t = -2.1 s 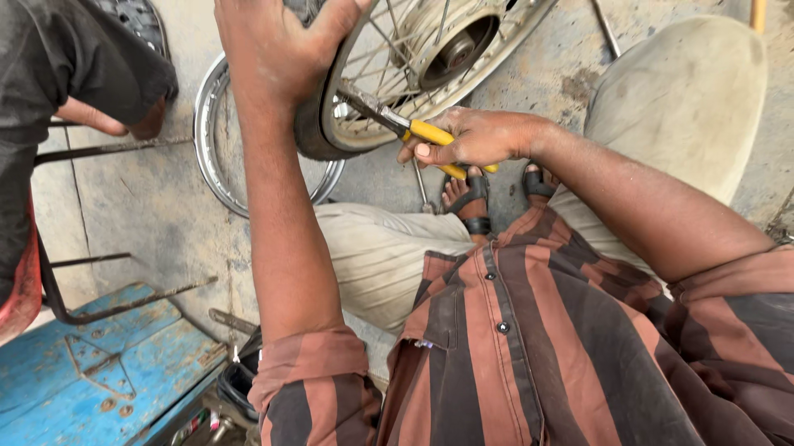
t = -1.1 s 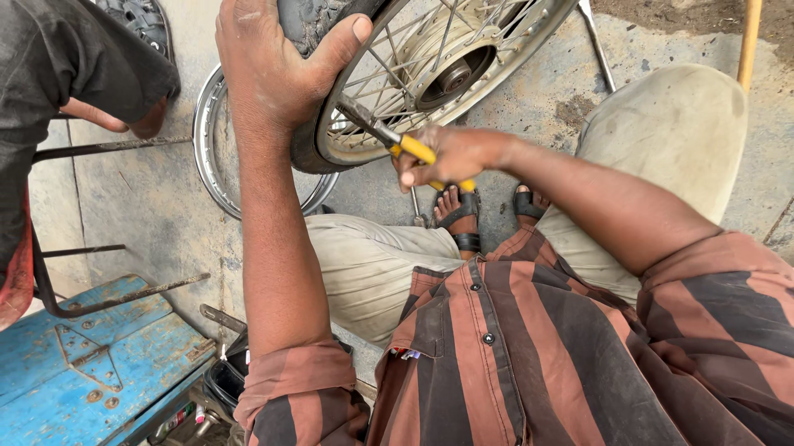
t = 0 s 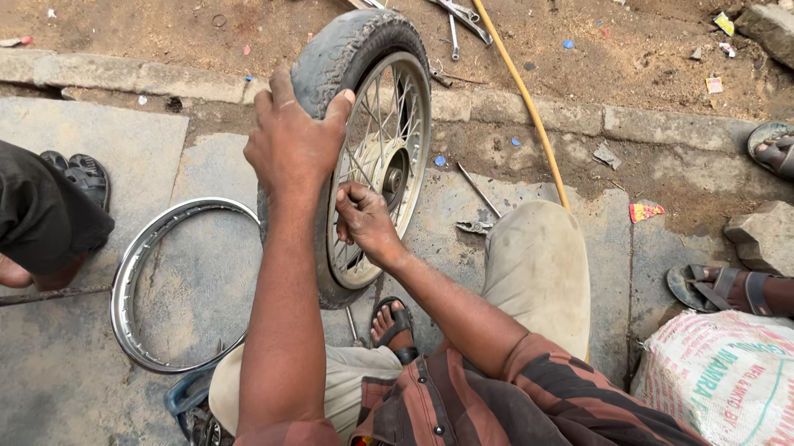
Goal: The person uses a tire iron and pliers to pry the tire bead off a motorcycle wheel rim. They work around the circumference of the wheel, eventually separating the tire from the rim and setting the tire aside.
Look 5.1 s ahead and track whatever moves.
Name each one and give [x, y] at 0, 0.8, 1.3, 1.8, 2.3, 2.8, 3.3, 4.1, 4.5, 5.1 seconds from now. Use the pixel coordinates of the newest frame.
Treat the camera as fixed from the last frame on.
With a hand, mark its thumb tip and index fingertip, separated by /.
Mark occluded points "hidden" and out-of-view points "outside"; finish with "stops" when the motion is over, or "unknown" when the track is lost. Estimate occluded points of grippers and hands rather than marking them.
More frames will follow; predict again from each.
left hand: [347, 102]/[275, 71] [349, 105]/[278, 73] [346, 108]/[276, 77] [346, 109]/[276, 79] [346, 109]/[278, 78] [344, 109]/[276, 79] [346, 110]/[277, 81] [347, 111]/[278, 82] [345, 109]/[276, 79] [378, 97]/[311, 75]
right hand: [339, 194]/[334, 205] [343, 192]/[337, 211] [336, 202]/[330, 203] [335, 199]/[332, 207] [337, 195]/[332, 215] [337, 199]/[331, 210] [337, 196]/[335, 211] [337, 200]/[335, 207] [338, 204]/[337, 203] [355, 203]/[345, 190]

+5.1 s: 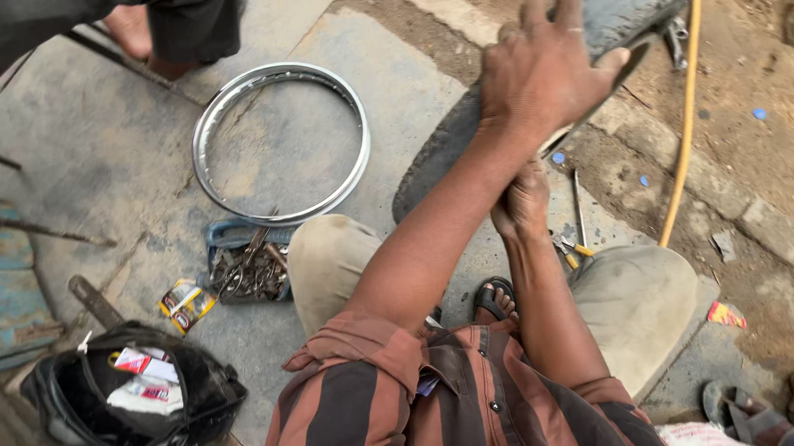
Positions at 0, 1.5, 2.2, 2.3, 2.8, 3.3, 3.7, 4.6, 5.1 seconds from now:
spoked motorcycle wheel with tire: [533, 93] [548, 93] [554, 98] [558, 99] [556, 100] [560, 100] [557, 101] [534, 156] [541, 156]
left hand: [616, 48]/outside [519, 68]/[489, 4] [530, 72]/outside [533, 73]/outside [539, 70]/outside [550, 70]/outside [550, 71]/outside [567, 76]/[526, 29] [571, 76]/[538, 24]
right hand: [505, 151]/[500, 132] [485, 150]/[473, 144] [482, 156]/[476, 150] [493, 143]/[475, 156] [487, 146]/[468, 152] [490, 153]/[479, 146] [490, 147]/[473, 151] [505, 183]/[508, 157] [468, 210]/[503, 161]

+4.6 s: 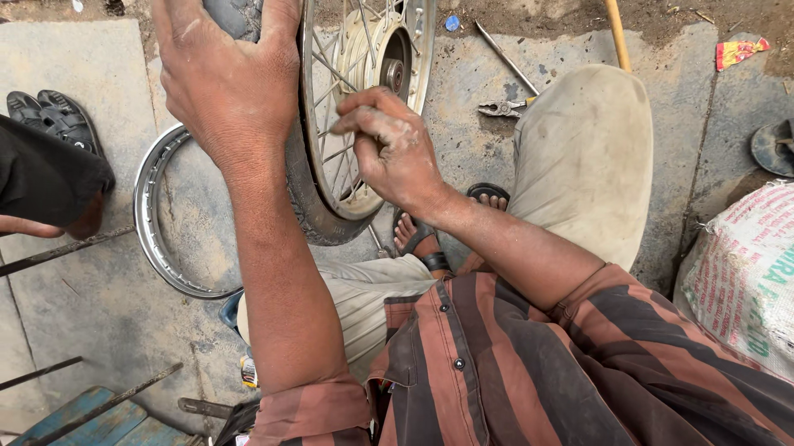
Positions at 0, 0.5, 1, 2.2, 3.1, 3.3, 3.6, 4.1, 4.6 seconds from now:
spoked motorcycle wheel with tire: [341, 99] [352, 90] [347, 84] [318, 45] [358, 37] [360, 24] [363, 38] [353, 68] [280, 15]
right hand: [354, 135]/[325, 117] [347, 186]/[323, 125] [349, 204]/[322, 143] [313, 113]/[307, 119] [337, 145]/[326, 136] [336, 133]/[326, 135] [333, 141]/[327, 143] [354, 118]/[343, 111] [341, 119]/[317, 90]

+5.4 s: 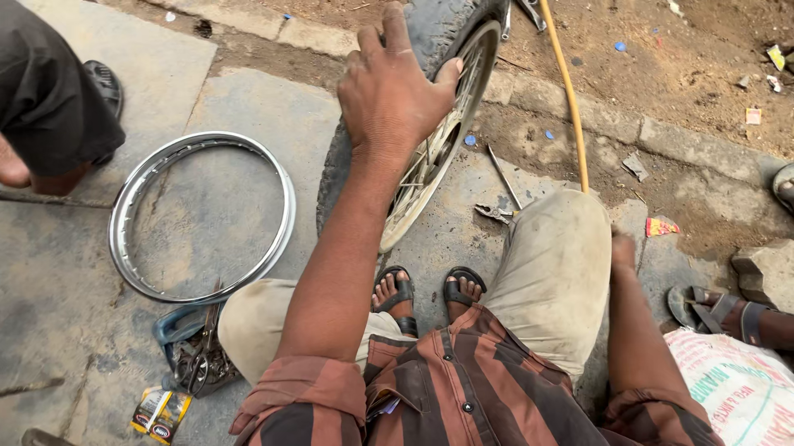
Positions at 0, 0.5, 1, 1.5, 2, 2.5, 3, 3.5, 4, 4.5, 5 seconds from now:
spoked motorcycle wheel with tire: [422, 118] [434, 122] [432, 81] [465, 81] [486, 133] [487, 241] [474, 224] [465, 185] [465, 173] [465, 167] [459, 167]
left hand: [452, 69]/[386, 3] [460, 129]/[438, 23] [431, 186]/[414, 165] [436, 160]/[432, 178] [451, 196]/[440, 219] [458, 261]/[430, 195] [410, 236]/[433, 161] [411, 198]/[434, 120] [451, 201]/[420, 98] [447, 208]/[415, 100] [441, 196]/[410, 93]
right hand: [592, 218]/[595, 218] [643, 139]/[637, 143] [494, 122]/[501, 50] [529, 138]/[488, 130] [553, 190]/[509, 175] [545, 238]/[504, 204] [530, 215]/[503, 180] [527, 170]/[508, 144] [514, 151]/[501, 131] [507, 152]/[488, 129] [497, 140]/[492, 132]

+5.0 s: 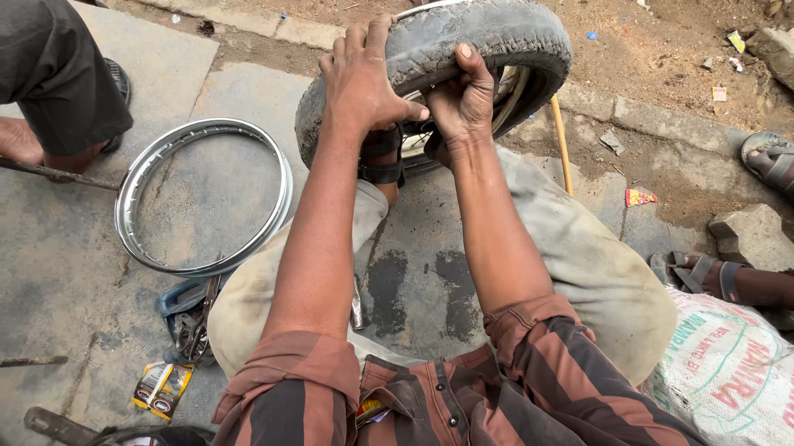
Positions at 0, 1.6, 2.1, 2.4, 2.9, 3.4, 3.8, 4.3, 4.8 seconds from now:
spoked motorcycle wheel with tire: [432, 81] [436, 65] [427, 79] [421, 87] [412, 99] [426, 94] [438, 114] [446, 91] [433, 86]
screwdriver-like tire iron with green handle: hidden hidden hidden hidden hidden [538, 128] [538, 128] [539, 156] [642, 58]
black rubber inner tube: hidden hidden [418, 42] [443, 142] [425, 109] stops
left hand: [419, 116]/[386, 8] [429, 14]/outside unknown
right hand: [463, 47]/[459, 43] [492, 23]/[448, 4] [474, 43]/[443, 35] [491, 134]/[455, 141] [777, 304]/[710, 282] [556, 252]/[560, 253] [530, 246]/[537, 231] [541, 268]/[546, 254] [681, 274]/[700, 259]

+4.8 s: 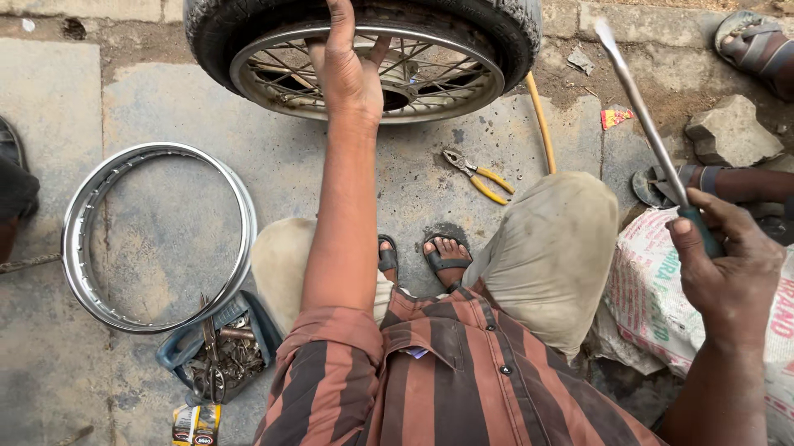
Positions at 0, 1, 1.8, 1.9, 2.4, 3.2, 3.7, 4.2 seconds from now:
spoked motorcycle wheel with tire: [366, 56] [349, 42] [342, 44] [353, 54] [311, 58] outside outside outside
screwdriver-like tire iron with green handle: [658, 142] [394, 135] [408, 75] [400, 86] [368, 57] outside hidden hidden
left hand: [338, 0]/[340, 15] outside/[370, 19] outside [362, 0]/outside [359, 18]/[335, 20] outside outside outside
right hand: [666, 224]/[684, 204] [461, 184]/[459, 150] [448, 140]/[445, 101] [451, 130]/[447, 94] [439, 87]/[446, 63] [469, 34]/[467, 2] outside outside

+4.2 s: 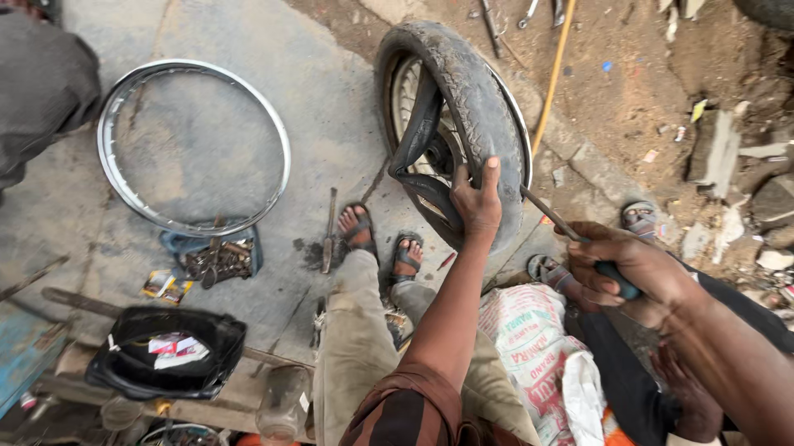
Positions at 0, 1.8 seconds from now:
spoked motorcycle wheel with tire: [453, 136] [432, 49]
screwdriver-like tire iron with green handle: [573, 235] [420, 87]
left hand: [495, 159]/[483, 162] [414, 122]/[405, 124]
right hand: [575, 246]/[559, 233] outside

